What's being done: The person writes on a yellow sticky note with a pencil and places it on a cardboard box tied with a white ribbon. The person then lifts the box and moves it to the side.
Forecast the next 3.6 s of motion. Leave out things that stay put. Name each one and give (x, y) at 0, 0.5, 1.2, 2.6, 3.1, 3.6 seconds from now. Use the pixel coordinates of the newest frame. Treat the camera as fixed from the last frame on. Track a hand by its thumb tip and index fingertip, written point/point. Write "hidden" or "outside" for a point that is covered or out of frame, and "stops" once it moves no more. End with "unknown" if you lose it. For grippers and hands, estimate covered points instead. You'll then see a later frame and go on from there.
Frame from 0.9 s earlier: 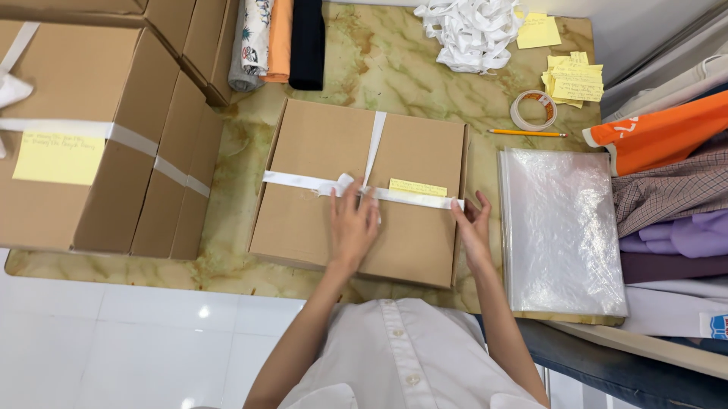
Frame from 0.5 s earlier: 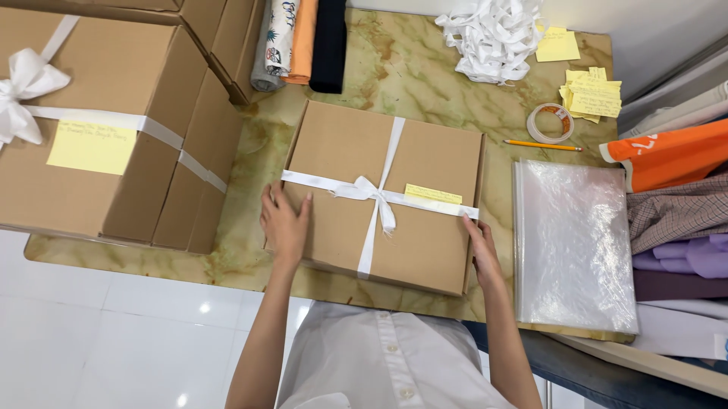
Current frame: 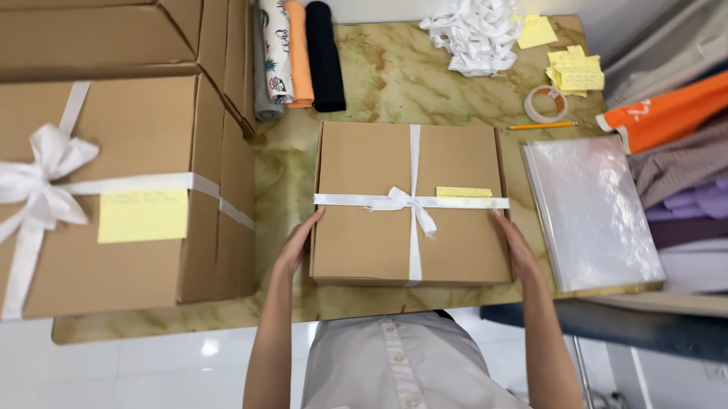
cardboard box with small white ribbon bow and folded yellow note: (411, 202) (405, 214) (332, 222) outside outside outside
left hand: (323, 205)/(319, 216) (309, 212)/(320, 213) (56, 274)/(144, 227) outside outside outside
right hand: (488, 201)/(496, 212) (500, 254)/(498, 253) (585, 346)/(562, 297) (185, 231)/(216, 212) (202, 227)/(226, 208) (131, 251)/(158, 233)

